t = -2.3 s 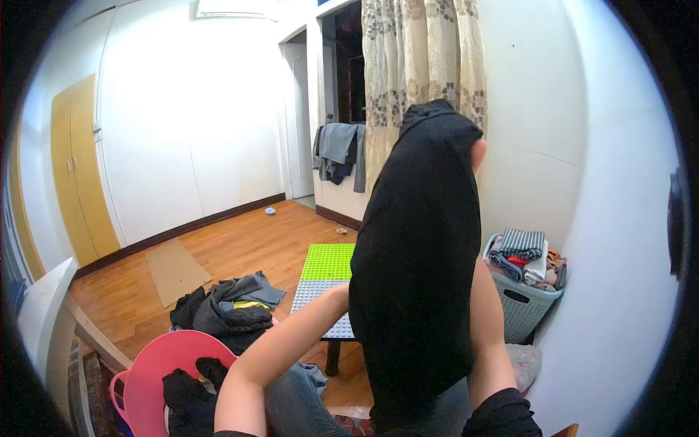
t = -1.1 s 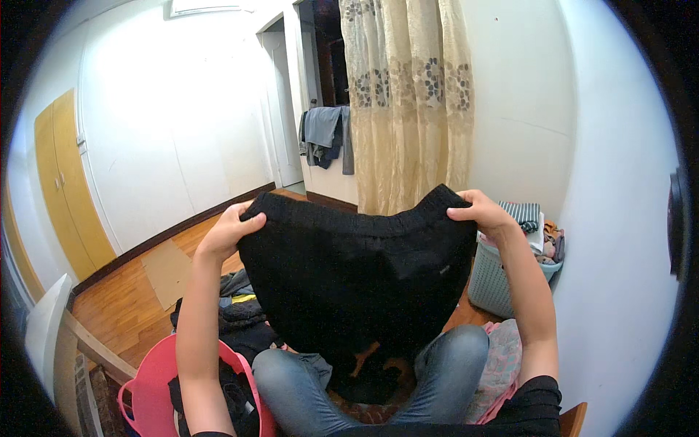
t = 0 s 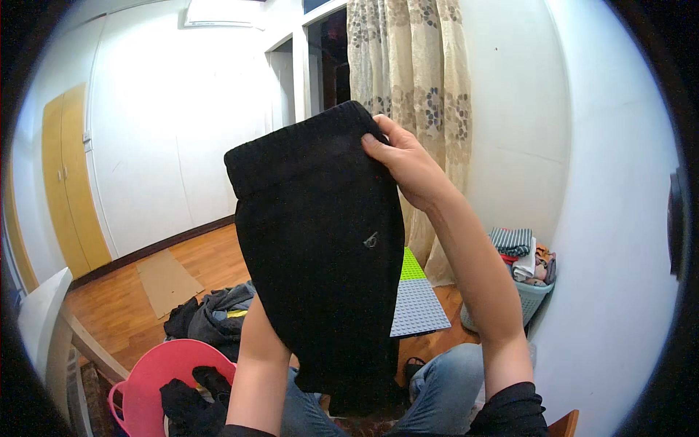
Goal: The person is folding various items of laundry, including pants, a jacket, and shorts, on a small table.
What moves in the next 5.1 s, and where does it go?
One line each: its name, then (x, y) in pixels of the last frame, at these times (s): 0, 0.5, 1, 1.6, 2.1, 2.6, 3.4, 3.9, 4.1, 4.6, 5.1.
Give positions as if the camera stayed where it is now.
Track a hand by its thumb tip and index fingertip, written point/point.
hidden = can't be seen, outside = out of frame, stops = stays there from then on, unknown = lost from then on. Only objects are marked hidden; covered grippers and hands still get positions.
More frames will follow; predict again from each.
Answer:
black long pants: (328, 268) (381, 252) (377, 224) (365, 305) (365, 296) (364, 302) (371, 318) (375, 310) (370, 327) (370, 327) (379, 338)
left hand: (281, 165)/(294, 160) (322, 215)/(324, 210) (311, 150)/(304, 155) (356, 300)/(356, 290) (356, 333)/(362, 316) (340, 367)/(357, 354) (366, 366)/(368, 374) (373, 380)/(381, 373) (366, 377)/(385, 378) (358, 386)/(368, 385) (358, 427)/(374, 410)
right hand: (360, 138)/(353, 129) (409, 99)/(411, 97) (465, 77)/(474, 76) (359, 274)/(360, 262) (379, 323)/(374, 308) (419, 358)/(408, 349) (399, 363)/(386, 364) (405, 306)/(395, 305) (400, 385)/(391, 379) (401, 386)/(407, 365) (448, 424)/(425, 419)

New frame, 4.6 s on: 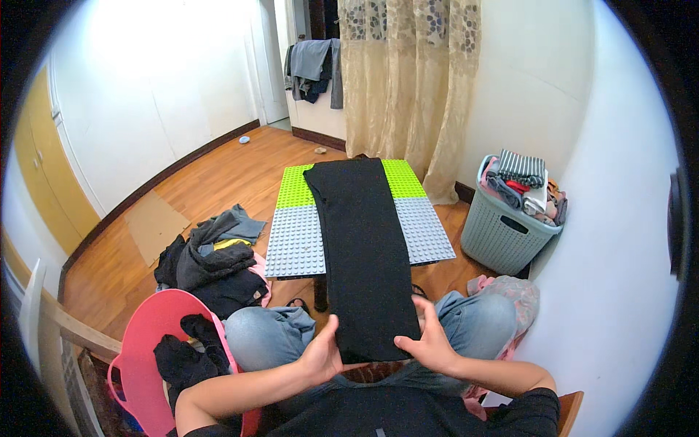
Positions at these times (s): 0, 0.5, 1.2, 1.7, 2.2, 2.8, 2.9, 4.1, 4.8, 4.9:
black long pants: (364, 257) (376, 279) (362, 225) (355, 209) (352, 213) (354, 191) (354, 188) (356, 259) (352, 145) (349, 116)
left hand: (352, 328)/(363, 324) (352, 395)/(371, 373) (324, 172)/(339, 181) (357, 242)/(356, 220) (351, 284)/(354, 255) (327, 244)/(332, 235) (324, 241)/(330, 231) (334, 212)/(320, 206) (326, 108)/(320, 104) (323, 101)/(314, 94)
right hand: (401, 331)/(407, 304) (456, 395)/(429, 385) (395, 158)/(379, 172) (360, 231)/(360, 213) (382, 277)/(372, 250) (408, 240)/(407, 235) (410, 239)/(408, 233) (370, 206)/(379, 196) (382, 102)/(385, 99) (387, 98)/(395, 88)

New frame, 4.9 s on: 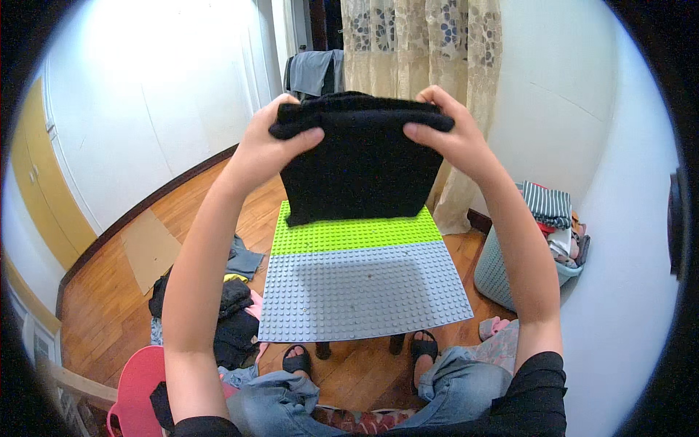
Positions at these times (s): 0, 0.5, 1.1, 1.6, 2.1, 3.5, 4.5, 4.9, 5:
black long pants: (358, 162) (361, 296) (364, 309) (366, 319) (401, 327) (586, 241) stops
black shorts with plaid side stripes: (235, 339) (235, 339) (235, 339) hidden hidden hidden (223, 336) (221, 334) (220, 327)
left hand: (323, 141)/(312, 129) (329, 354)/(349, 335) (334, 289)/(317, 279) (331, 300)/(320, 291) (383, 301)/(377, 278) (359, 317)/(359, 305) (250, 340)/(228, 328) (232, 332)/(224, 330) (220, 316)/(211, 318)
right hand: (410, 138)/(419, 122) (408, 347)/(404, 325) (387, 277)/(391, 271) (347, 307)/(350, 287) (402, 326)/(388, 304) (561, 203)/(563, 202) (353, 301)/(343, 282) stops

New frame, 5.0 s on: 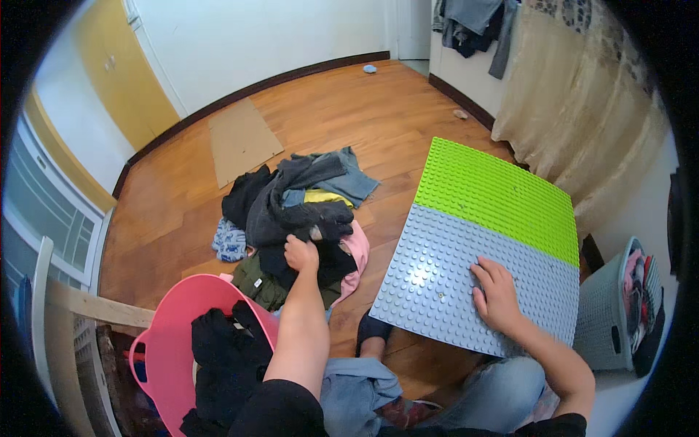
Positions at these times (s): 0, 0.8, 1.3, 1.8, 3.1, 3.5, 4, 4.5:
black shorts with plaid side stripes: (306, 260) (539, 161) (630, 373) hidden (531, 246) (533, 245) hidden hidden
left hand: (305, 241)/(294, 240) (479, 83)/(479, 80) (543, 265)/(557, 156) (445, 436)/(466, 418) (402, 291)/(421, 282) (404, 285)/(426, 276) (477, 89)/(482, 74) unknown
right hand: (478, 293)/(478, 267) (530, 208)/(537, 172) (664, 261)/(660, 241) unknown

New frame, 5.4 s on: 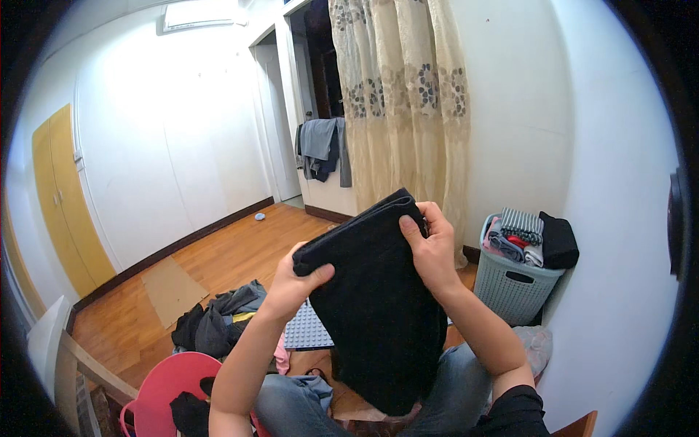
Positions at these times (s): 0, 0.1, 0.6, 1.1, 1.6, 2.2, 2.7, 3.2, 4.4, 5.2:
black shorts with plaid side stripes: (377, 300) (373, 293) (348, 254) (353, 174) (360, 283) (364, 295) (361, 285) (358, 287) (360, 286) (360, 280)
left hand: (329, 263)/(324, 246) (326, 255)/(317, 238) (314, 161)/(308, 154) (328, 178)/(317, 161) (356, 356)/(360, 339) (346, 301)/(341, 299) (352, 319)/(349, 298) (342, 342)/(354, 323) (341, 297)/(346, 284) (318, 285)/(321, 282)
right hand: (402, 218)/(406, 216) (406, 216)/(408, 212) (381, 156)/(385, 151) (398, 168)/(402, 156) (423, 341)/(413, 329) (394, 284)/(395, 294) (397, 298)/(403, 283) (412, 337)/(396, 303) (374, 312)/(357, 289) (392, 280)/(384, 265)

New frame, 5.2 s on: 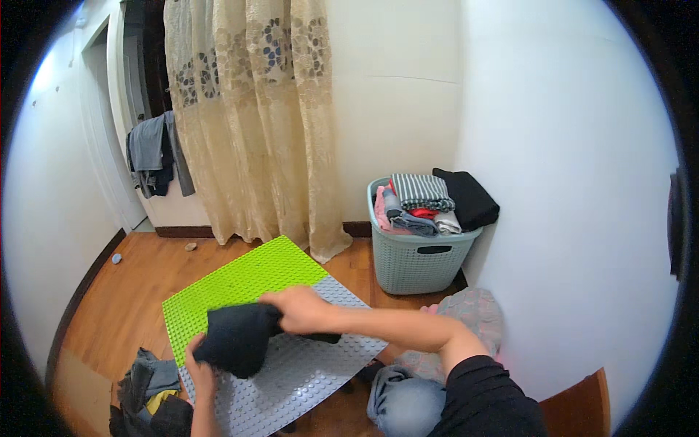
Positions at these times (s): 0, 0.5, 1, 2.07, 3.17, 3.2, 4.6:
black shorts with plaid side stripes: (249, 333) (447, 148) (481, 184) (468, 188) stops
left hand: (203, 347)/(204, 340) (262, 347)/(266, 337) (259, 302)/(264, 299) (268, 412)/(271, 407) (281, 405)/(278, 384) (283, 405)/(281, 385) outside
right hand: (288, 316)/(268, 299) (459, 136)/(463, 131) (463, 190)/(466, 188) (459, 227)/(457, 201) (410, 228)/(410, 217) (394, 236)/(393, 225) (300, 373)/(284, 357)

